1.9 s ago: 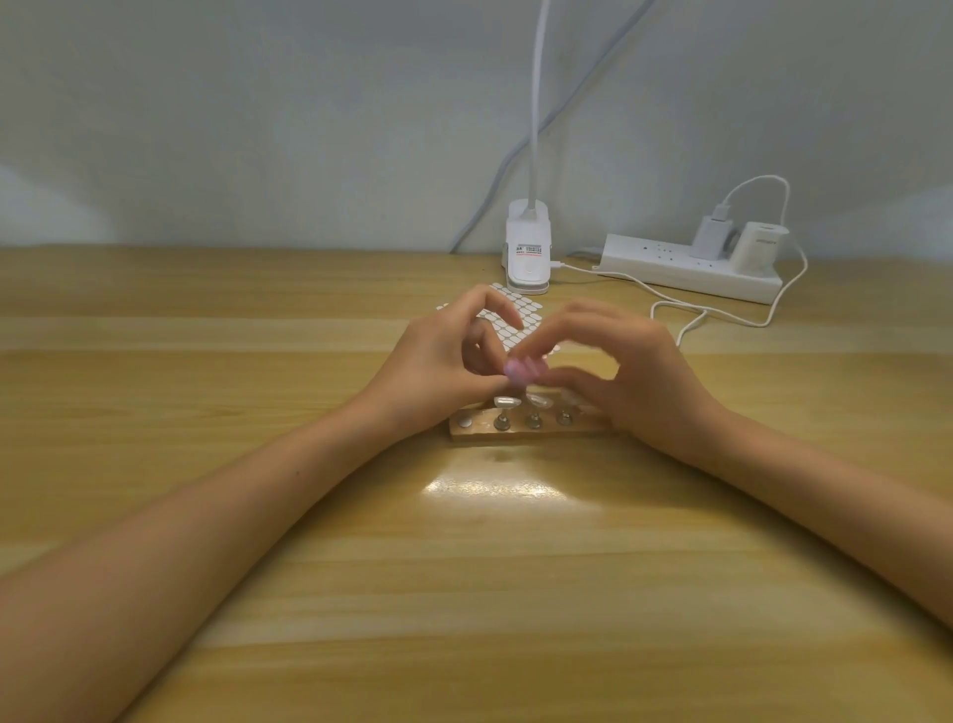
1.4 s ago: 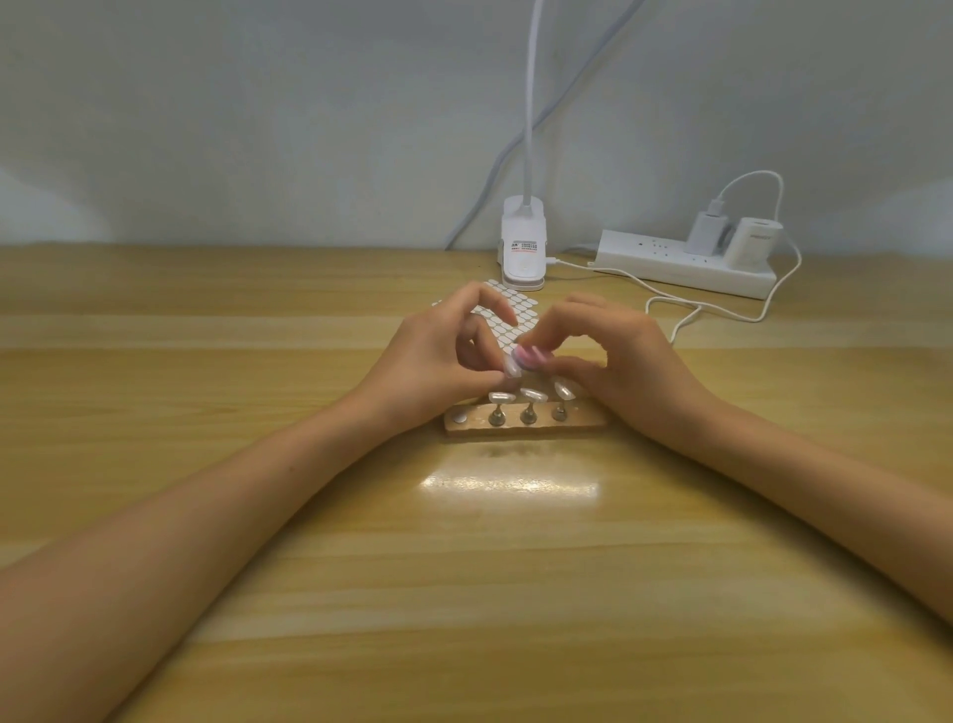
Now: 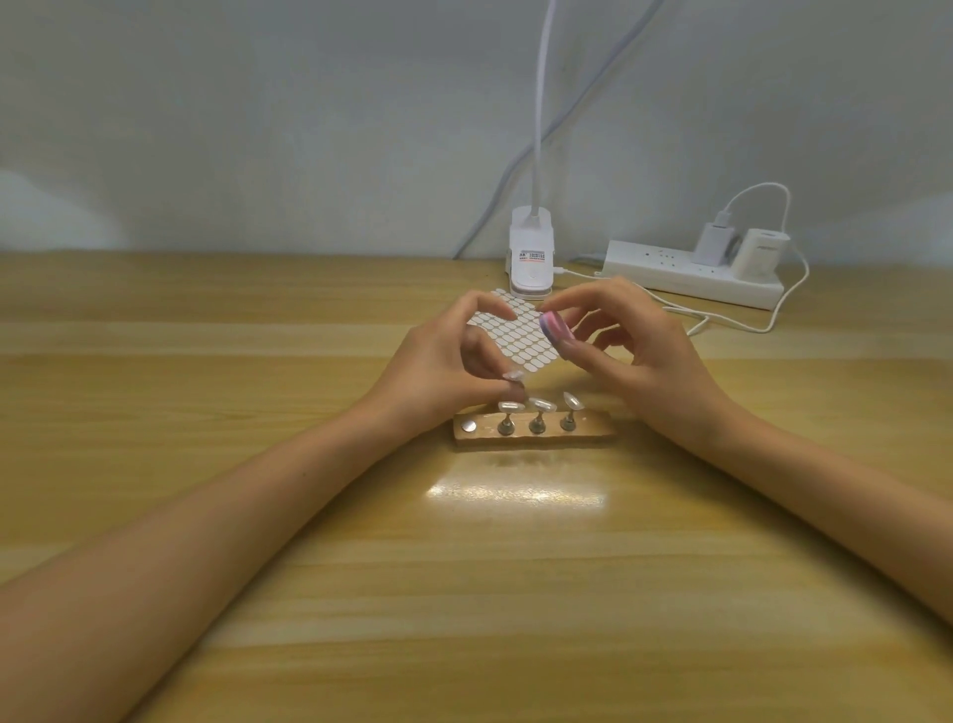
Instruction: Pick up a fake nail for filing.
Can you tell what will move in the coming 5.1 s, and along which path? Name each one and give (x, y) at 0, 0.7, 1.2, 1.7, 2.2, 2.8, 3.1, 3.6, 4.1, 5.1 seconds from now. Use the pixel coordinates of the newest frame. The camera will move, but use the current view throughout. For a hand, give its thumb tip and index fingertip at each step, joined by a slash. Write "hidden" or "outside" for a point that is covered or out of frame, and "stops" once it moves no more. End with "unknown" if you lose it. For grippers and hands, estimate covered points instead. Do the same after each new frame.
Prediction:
pink and purple nail buffer: (554, 326) (536, 368) (538, 358) (526, 372) (536, 363) (529, 365) stops
left hand: (528, 399)/(516, 323) (526, 398)/(520, 329) (528, 399)/(519, 335) stops
right hand: (551, 331)/(542, 313) (535, 370)/(539, 361) (532, 366)/(539, 357) (528, 368)/(535, 359) (534, 364)/(537, 350) (529, 370)/(536, 351) (524, 374)/(530, 363) (528, 372)/(537, 364) (529, 370)/(541, 367) (530, 369)/(532, 368)

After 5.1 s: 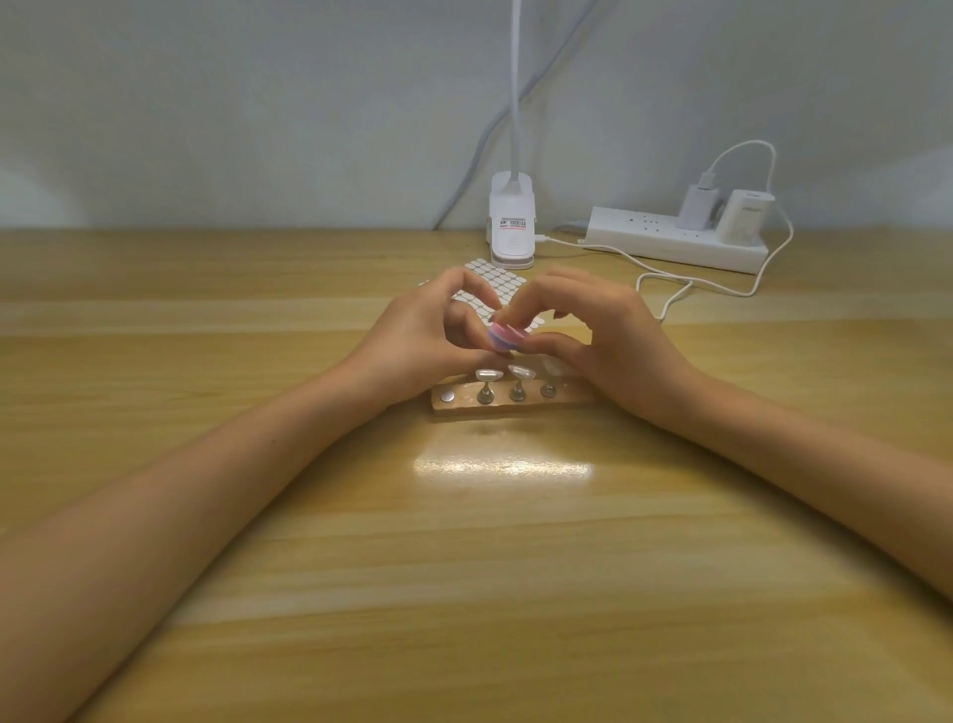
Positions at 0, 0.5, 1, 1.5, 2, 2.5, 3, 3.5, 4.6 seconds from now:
pink and purple nail buffer: (506, 335) (512, 332) (524, 329) (522, 321) (520, 317) (522, 309) (530, 313) (522, 325) (512, 330)
left hand: (508, 364)/(497, 310) (505, 366)/(496, 312) (508, 366)/(495, 309) (509, 367)/(493, 311) (509, 367)/(495, 310) (508, 366)/(501, 267) (508, 370)/(500, 293) (507, 369)/(499, 293) (508, 366)/(493, 305)
right hand: (509, 336)/(511, 335) (517, 338)/(514, 333) (526, 333)/(510, 324) (526, 328)/(511, 318) (526, 327)/(510, 315) (521, 316)/(510, 284) (523, 314)/(516, 282) (524, 326)/(525, 300) (522, 338)/(521, 315)

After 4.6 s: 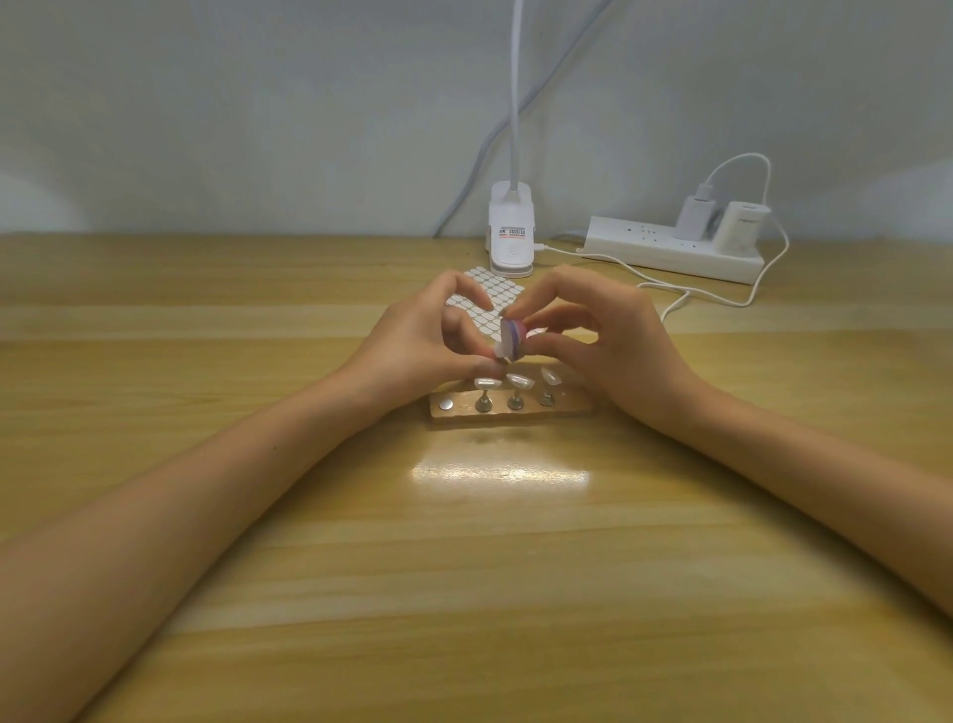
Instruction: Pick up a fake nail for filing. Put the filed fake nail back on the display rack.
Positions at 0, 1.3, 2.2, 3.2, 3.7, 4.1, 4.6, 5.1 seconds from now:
pink and purple nail buffer: (511, 338) (532, 327) (524, 342) (513, 326) (506, 348) (506, 346) (507, 342) (510, 352)
wide fake nail on metal stand: (499, 353) (439, 387) (445, 379) (483, 353) (492, 353) stops
left hand: (507, 375)/(492, 313) (448, 404)/(481, 330) (451, 394)/(481, 303) (490, 362)/(486, 285) (487, 364)/(505, 278) (487, 364)/(507, 279) stops
right hand: (521, 346)/(520, 324) (539, 324)/(529, 305) (535, 336)/(513, 322) (515, 327)/(516, 305) (506, 346)/(518, 330) (508, 344)/(518, 329) (511, 346)/(521, 333) (509, 349)/(518, 338)

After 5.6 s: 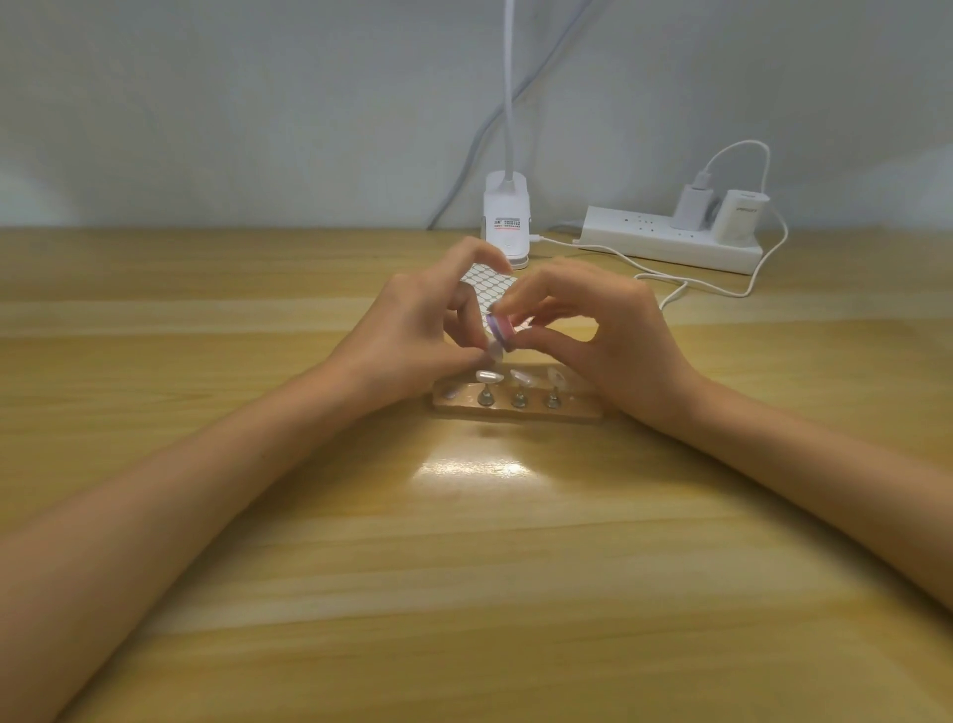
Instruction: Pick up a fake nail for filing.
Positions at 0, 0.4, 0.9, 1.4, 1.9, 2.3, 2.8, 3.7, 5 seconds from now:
pink and purple nail buffer: (500, 331) (510, 327) (496, 341) (515, 331) (526, 312) (525, 317) (527, 312) (532, 294) (495, 337)
wide fake nail on metal stand: (494, 352) (489, 349) (487, 348) (485, 347) (454, 364) (443, 369) stops
narrow fake nail on metal stand: (488, 383) (488, 383) (488, 383) (488, 383) (488, 383) (488, 383) (483, 387) (471, 305) hidden
left hand: (485, 358)/(509, 277) (484, 358)/(502, 274) (487, 356)/(495, 279) (488, 355)/(496, 278) (468, 379)/(476, 242) (451, 387)/(482, 278) (490, 401)/(509, 266) (489, 323)/(465, 228) (493, 359)/(485, 297)
right hand: (507, 336)/(509, 323) (514, 332)/(502, 314) (512, 335)/(495, 315) (514, 330)/(506, 320) (527, 317)/(518, 293) (531, 322)/(516, 296) (528, 316)/(518, 284) (534, 296)/(530, 277) (499, 335)/(512, 323)

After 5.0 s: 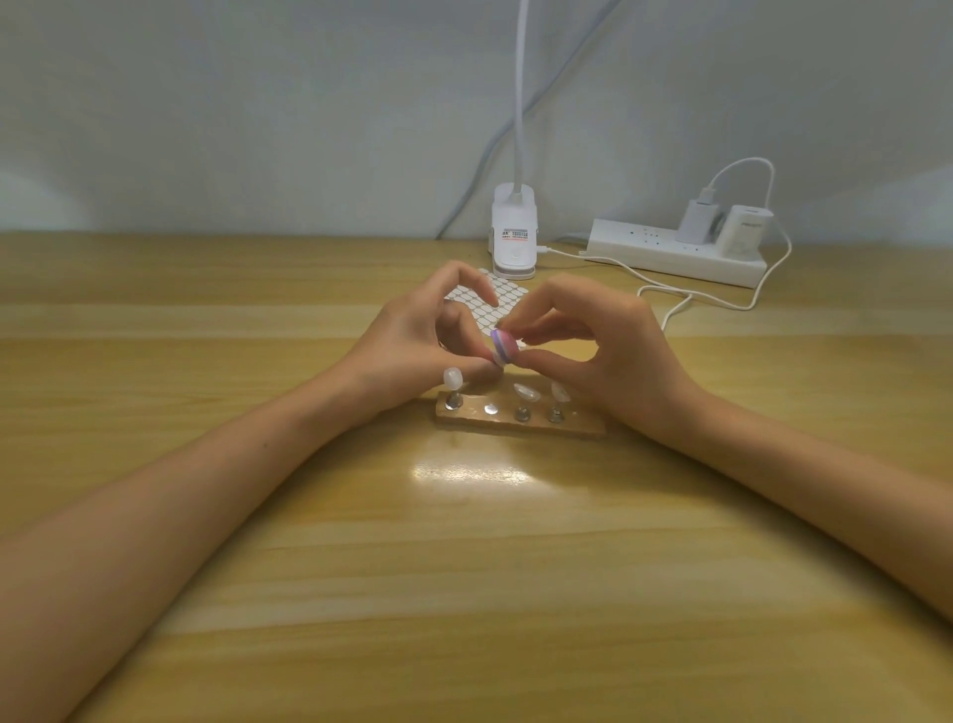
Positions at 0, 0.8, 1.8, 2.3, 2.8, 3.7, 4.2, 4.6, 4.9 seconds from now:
pink and purple nail buffer: (503, 346) (499, 364) (522, 323) (522, 322) (512, 341) (506, 350) (509, 349) (511, 342) (491, 368)
narrow fake nail on metal stand: hidden hidden (484, 326) (485, 322) (502, 356) stops
left hand: (501, 368)/(493, 306) (507, 367)/(491, 310) (494, 343)/(482, 273) (495, 341)/(483, 274) (505, 367)/(490, 299) (507, 371)/(477, 310) stops
right hand: (508, 344)/(520, 333) (505, 363)/(508, 353) (518, 323)/(524, 315) (520, 323)/(522, 312) (511, 345)/(509, 331) (515, 355)/(506, 344) (514, 349)/(509, 343) (507, 351)/(509, 340) (508, 363)/(500, 349)

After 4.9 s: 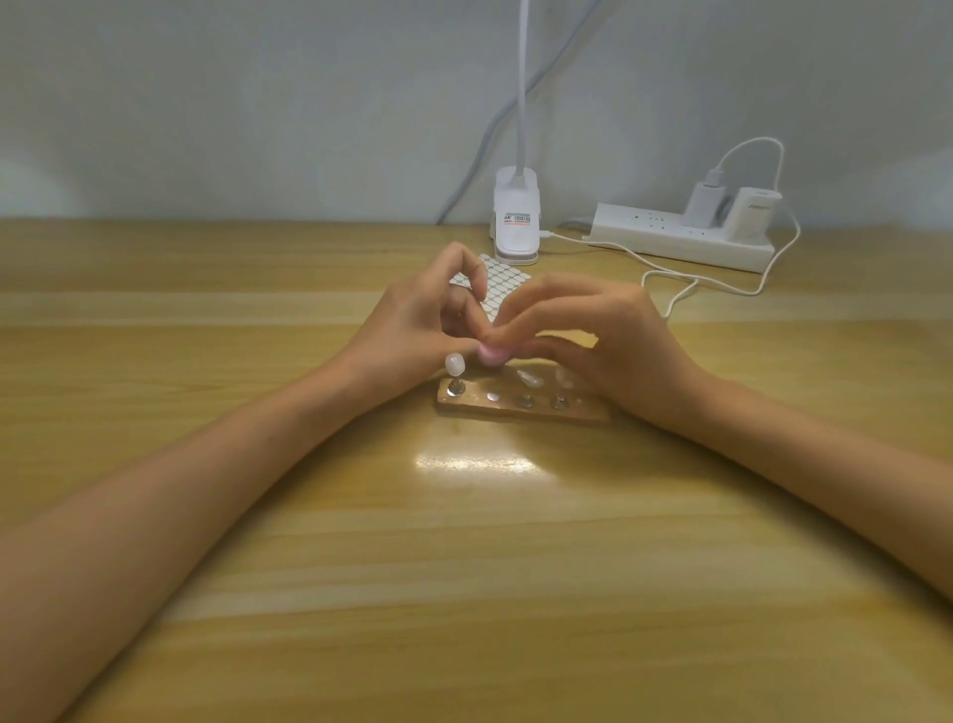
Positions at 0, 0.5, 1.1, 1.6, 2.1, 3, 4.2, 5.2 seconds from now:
pink and purple nail buffer: (494, 353) (500, 345) (508, 331) (501, 344) (511, 323) (511, 331) (506, 343) (536, 335)
narrow fake nail on metal stand: (501, 346) (501, 346) (501, 345) hidden hidden (503, 345) hidden (500, 376)
left hand: (505, 355)/(477, 300) (503, 352)/(475, 300) (505, 355)/(474, 300) (511, 351)/(475, 299) (506, 351)/(468, 303) (501, 354)/(477, 303) (505, 358)/(478, 301) (509, 381)/(521, 317)
right hand: (511, 348)/(503, 334) (511, 343)/(497, 335) (514, 337)/(506, 321) (521, 332)/(502, 318) (522, 326)/(507, 309) (508, 336)/(512, 318) (515, 342)/(514, 338) (533, 338)/(534, 329)

